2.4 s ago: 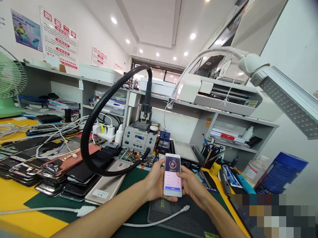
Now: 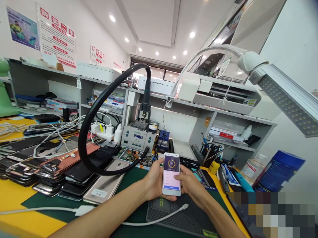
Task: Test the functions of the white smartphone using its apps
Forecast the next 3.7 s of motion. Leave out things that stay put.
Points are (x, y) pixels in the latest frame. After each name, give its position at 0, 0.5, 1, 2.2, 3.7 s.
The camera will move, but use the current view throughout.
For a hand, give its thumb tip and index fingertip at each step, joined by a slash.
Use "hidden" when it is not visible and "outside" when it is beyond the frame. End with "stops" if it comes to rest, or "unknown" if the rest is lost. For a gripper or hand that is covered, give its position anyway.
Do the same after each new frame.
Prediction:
right hand: (174, 176)/(170, 167) (174, 168)/(170, 166) (175, 167)/(170, 166) (175, 183)/(170, 166) (174, 171)/(170, 166)

